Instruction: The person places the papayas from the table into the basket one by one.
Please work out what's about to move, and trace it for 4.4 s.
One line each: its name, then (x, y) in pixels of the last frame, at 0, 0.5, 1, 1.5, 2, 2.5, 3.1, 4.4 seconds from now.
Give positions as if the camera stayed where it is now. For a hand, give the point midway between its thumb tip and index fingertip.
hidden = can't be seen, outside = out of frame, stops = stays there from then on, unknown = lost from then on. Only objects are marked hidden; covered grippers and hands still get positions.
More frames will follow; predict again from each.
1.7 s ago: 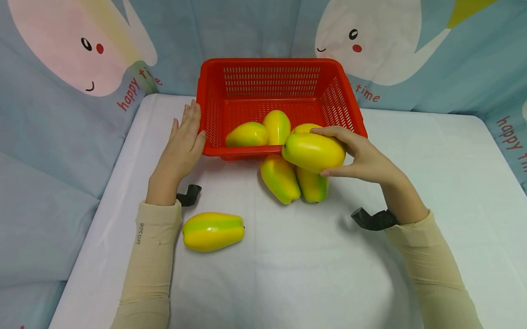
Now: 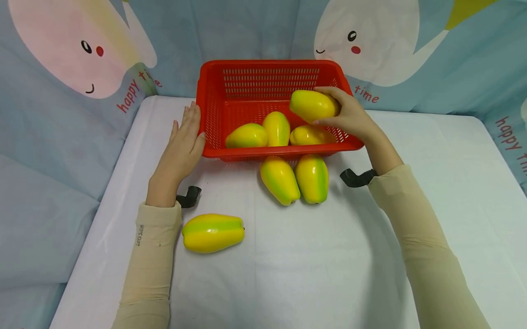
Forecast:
yellow-green papaya: (314, 107) (308, 108) (306, 110) stops
right hand: (310, 103) (304, 105) (301, 107) (302, 106) (305, 102) (312, 104) (322, 119) (327, 180)

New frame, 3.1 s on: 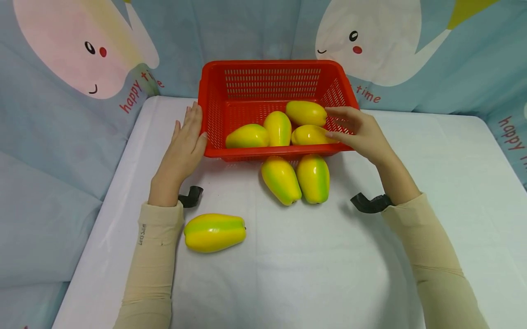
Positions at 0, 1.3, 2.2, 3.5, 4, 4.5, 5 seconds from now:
yellow-green papaya: (314, 179) (314, 179) (321, 174) (323, 172) (327, 173) (330, 174) (330, 168)
right hand: (323, 120) (327, 180) (327, 176) (322, 173) (328, 173) (333, 174) (334, 170)

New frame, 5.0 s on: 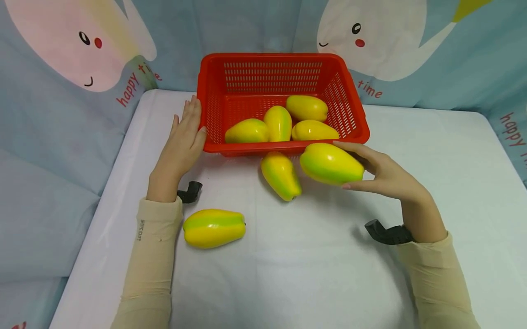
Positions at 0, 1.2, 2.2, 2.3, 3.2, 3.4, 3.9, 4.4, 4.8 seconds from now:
yellow-green papaya: (331, 164) (288, 118) (261, 101) (259, 101) (250, 109) stops
right hand: (336, 167) (290, 117) (257, 98) (255, 97) (247, 101) (248, 100) (250, 101) (257, 100) (270, 111)

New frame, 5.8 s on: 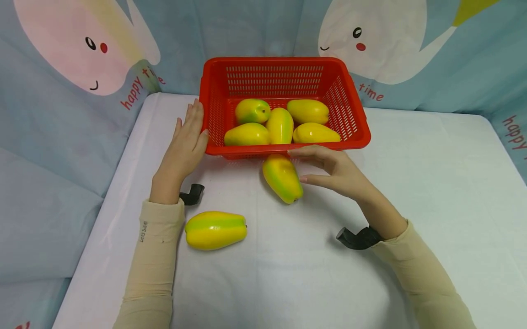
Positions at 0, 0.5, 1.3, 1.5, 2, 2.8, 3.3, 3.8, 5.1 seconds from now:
yellow-green papaya: (282, 178) (282, 178) (286, 174) (287, 173) (290, 172) (289, 174) (288, 175) (287, 176) (296, 156)
right hand: (291, 167) (292, 177) (291, 176) (292, 174) (291, 173) (291, 174) (290, 176) (291, 178) (302, 159)

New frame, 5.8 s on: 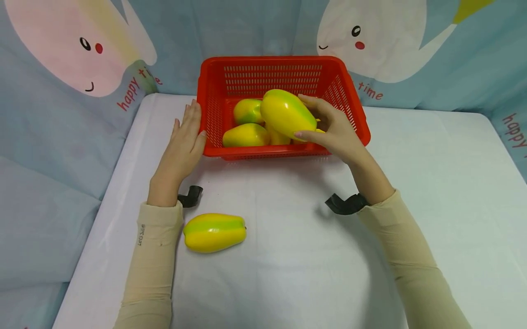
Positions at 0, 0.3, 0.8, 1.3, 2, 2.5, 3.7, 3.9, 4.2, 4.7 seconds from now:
yellow-green papaya: (288, 114) (286, 102) (282, 89) (274, 85) (271, 96) stops
right hand: (292, 113) (289, 102) (282, 88) (274, 81) (274, 87) (275, 86) (266, 117) (263, 131) (255, 156) (233, 191)

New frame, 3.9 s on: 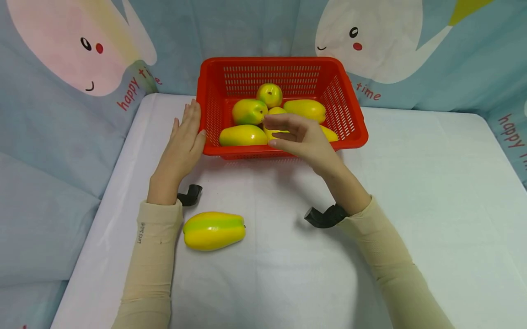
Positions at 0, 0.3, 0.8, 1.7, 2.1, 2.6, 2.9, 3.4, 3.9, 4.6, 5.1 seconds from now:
yellow-green papaya: (214, 231) (214, 231) (214, 231) (214, 231) (214, 231) (213, 228) (213, 227) (215, 223) (225, 199) (260, 146) (268, 139)
right hand: (262, 130) (253, 155) (232, 190) (221, 220) (219, 227) (218, 225) (219, 223) (221, 218) (232, 195) (273, 147) (281, 140)

